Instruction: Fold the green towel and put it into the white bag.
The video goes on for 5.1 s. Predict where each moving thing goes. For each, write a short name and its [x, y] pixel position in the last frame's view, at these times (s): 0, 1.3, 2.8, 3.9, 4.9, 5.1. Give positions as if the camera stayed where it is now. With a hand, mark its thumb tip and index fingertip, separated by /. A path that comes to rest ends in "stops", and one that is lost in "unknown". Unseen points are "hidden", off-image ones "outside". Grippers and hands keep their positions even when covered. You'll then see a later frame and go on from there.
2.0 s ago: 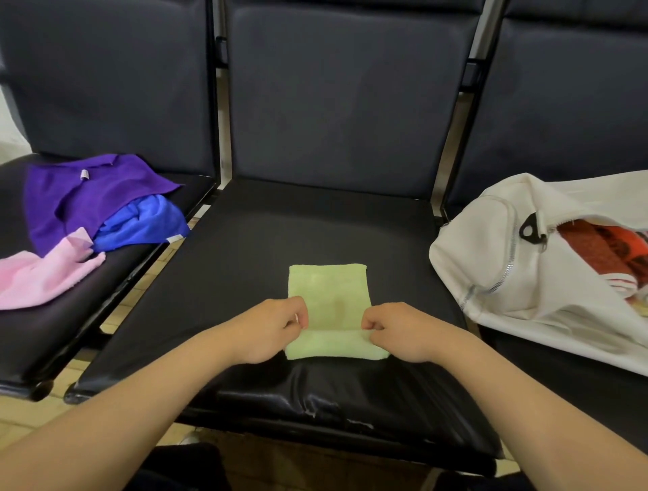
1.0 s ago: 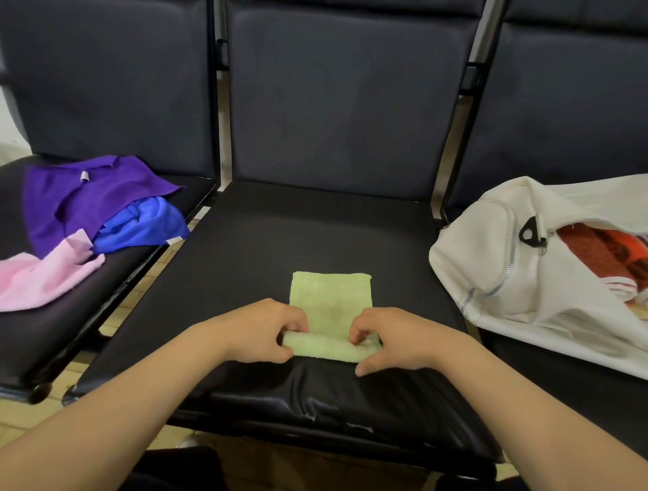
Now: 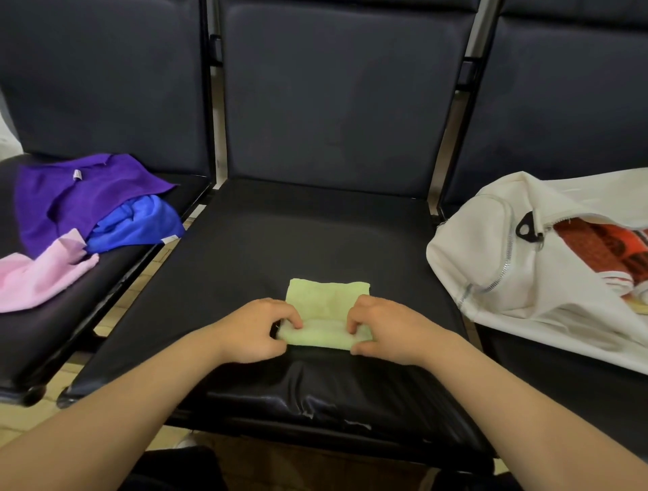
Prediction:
green towel: [325, 318] [322, 330] [391, 320] outside outside outside
white bag: [549, 272] [549, 272] [549, 272] [586, 315] outside outside
left hand: [286, 342]/[302, 330] [287, 311]/[276, 325] [339, 286]/[366, 278] outside outside outside
right hand: [347, 348]/[349, 332] [344, 310]/[356, 310] [361, 272]/[342, 285] outside outside outside

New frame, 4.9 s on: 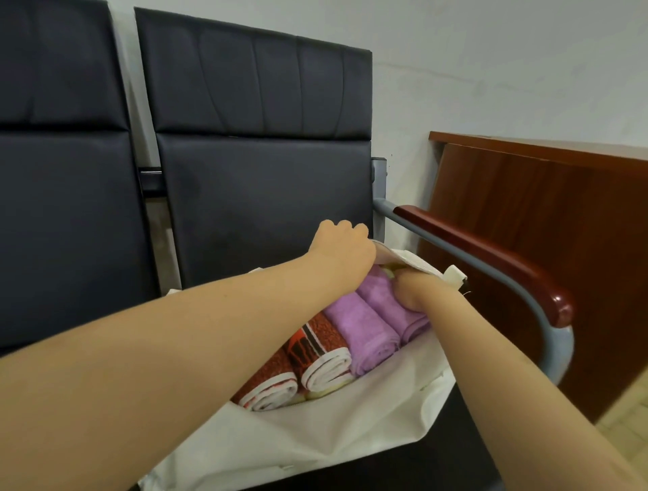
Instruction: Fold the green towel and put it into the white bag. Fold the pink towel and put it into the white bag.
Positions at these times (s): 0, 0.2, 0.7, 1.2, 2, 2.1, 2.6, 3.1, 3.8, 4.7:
green towel: [389, 272] [417, 284] [421, 296] hidden hidden hidden hidden hidden hidden hidden
white bag: [319, 405] [318, 412] outside stops
left hand: [357, 249]/[363, 241] [351, 247]/[358, 236] [299, 281]/[321, 246] outside unknown
right hand: [396, 285]/[394, 274] [353, 281]/[381, 269] [300, 297]/[303, 278] outside unknown

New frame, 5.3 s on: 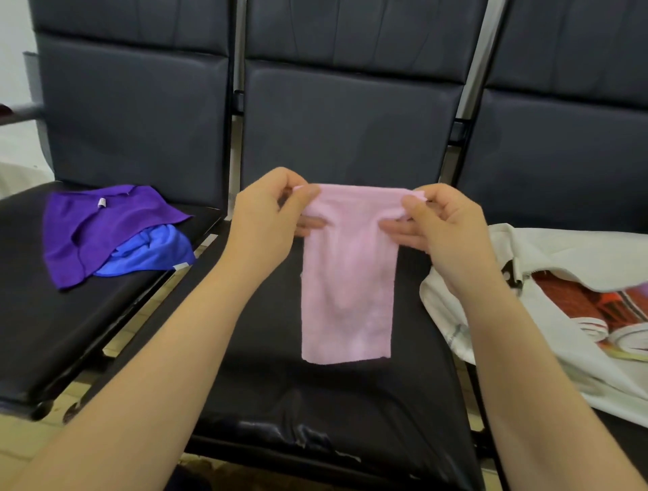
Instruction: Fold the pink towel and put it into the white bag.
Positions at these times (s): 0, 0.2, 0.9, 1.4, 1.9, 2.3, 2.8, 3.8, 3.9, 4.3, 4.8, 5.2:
pink towel: [349, 271] [346, 224] [330, 354] [331, 343] [330, 342] [330, 341] [329, 343] [324, 344] [323, 343] [322, 361] [318, 350] [326, 354]
left hand: [308, 182]/[310, 196] [310, 186]/[314, 189] [300, 447]/[316, 390] [297, 358]/[280, 374] [313, 385]/[309, 379] [293, 350]/[301, 356] [297, 363]/[304, 365] [291, 355]/[301, 343] [289, 345]/[296, 338] [287, 339]/[287, 334] [298, 336]/[295, 336] [310, 307]/[311, 315]
right hand: [406, 199]/[400, 202] [406, 203]/[400, 195] [381, 415]/[380, 400] [375, 372]/[377, 377] [357, 390]/[355, 380] [363, 360]/[368, 370] [348, 390]/[352, 369] [352, 359]/[350, 349] [356, 348]/[350, 341] [348, 335]/[357, 332] [344, 343]/[345, 353] [315, 339]/[320, 342]

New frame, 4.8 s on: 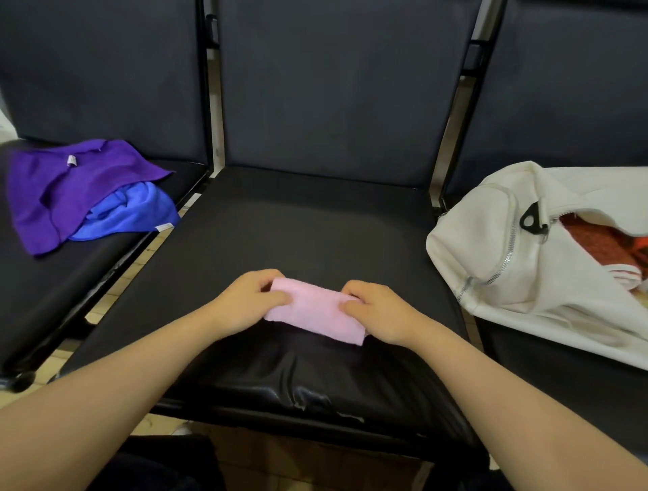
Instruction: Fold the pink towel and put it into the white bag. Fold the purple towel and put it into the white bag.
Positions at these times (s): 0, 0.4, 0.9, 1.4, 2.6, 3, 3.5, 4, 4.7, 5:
pink towel: [316, 310] [324, 314] [404, 263] outside [542, 218] hidden hidden hidden hidden hidden
purple towel: [70, 185] [70, 185] [70, 185] [70, 185] [70, 185] [70, 185] [70, 185] [70, 185] outside outside
white bag: [549, 264] [549, 264] [549, 264] outside outside outside hidden hidden hidden hidden
left hand: [293, 296]/[291, 295] [305, 264]/[307, 273] [366, 215]/[373, 225] [639, 227]/[629, 242] [558, 203]/[579, 165] [553, 206]/[565, 178] [508, 167]/[503, 167] [154, 217]/[147, 206] [34, 242]/[29, 241] [16, 93]/[33, 97]
right hand: [344, 301]/[345, 312] [312, 298]/[318, 302] [394, 234]/[399, 249] outside [544, 194]/[528, 185] [503, 221]/[503, 182] [522, 183]/[517, 175] [177, 225]/[181, 215] [110, 262]/[111, 251] [59, 189]/[99, 123]

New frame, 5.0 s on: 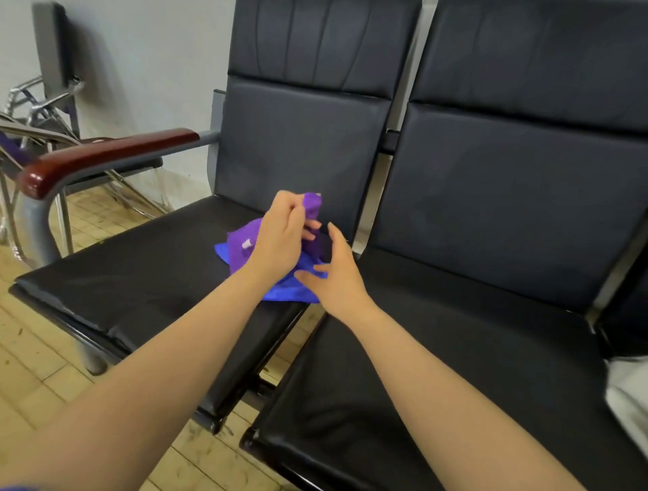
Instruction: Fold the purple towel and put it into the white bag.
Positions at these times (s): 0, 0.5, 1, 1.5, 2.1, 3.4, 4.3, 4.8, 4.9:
purple towel: [253, 239] [401, 259] [497, 277] [476, 335] [530, 331] [488, 302] [487, 257] [453, 364] [451, 380]
left hand: [298, 205]/[308, 209] [408, 123]/[404, 105] [448, 164]/[436, 180] [606, 233]/[622, 228] outside/[587, 221] [581, 182]/[535, 230] [547, 154]/[554, 156] [427, 444]/[434, 442] [426, 462]/[428, 456]
right hand: [292, 271]/[326, 222] [504, 214]/[497, 219] outside [621, 221]/[593, 213] outside outside outside outside outside

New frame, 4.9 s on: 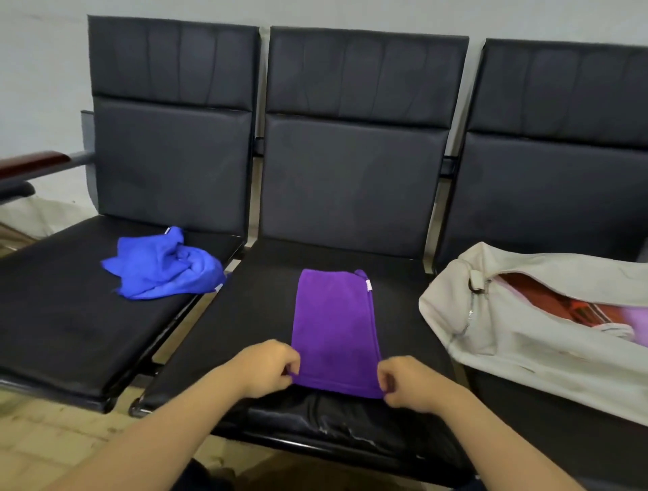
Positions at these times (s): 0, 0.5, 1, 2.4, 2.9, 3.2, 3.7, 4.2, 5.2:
purple towel: [335, 332] [334, 337] [334, 337] [332, 339] [333, 349] [332, 348] [332, 358] [332, 355] [325, 361]
left hand: [288, 381]/[291, 378] [291, 367]/[288, 373] [292, 359]/[290, 352] [293, 365]/[295, 367] [297, 353]/[290, 347] [299, 372]/[307, 358] [300, 351]/[293, 347] [302, 359]/[303, 349] [291, 324]/[276, 339]
right hand: [389, 401]/[387, 394] [381, 387]/[379, 385] [372, 374]/[374, 369] [364, 367]/[359, 368] [365, 358]/[373, 350] [356, 379]/[357, 363] [361, 362]/[366, 354] [364, 367]/[360, 355] [341, 362]/[347, 371]

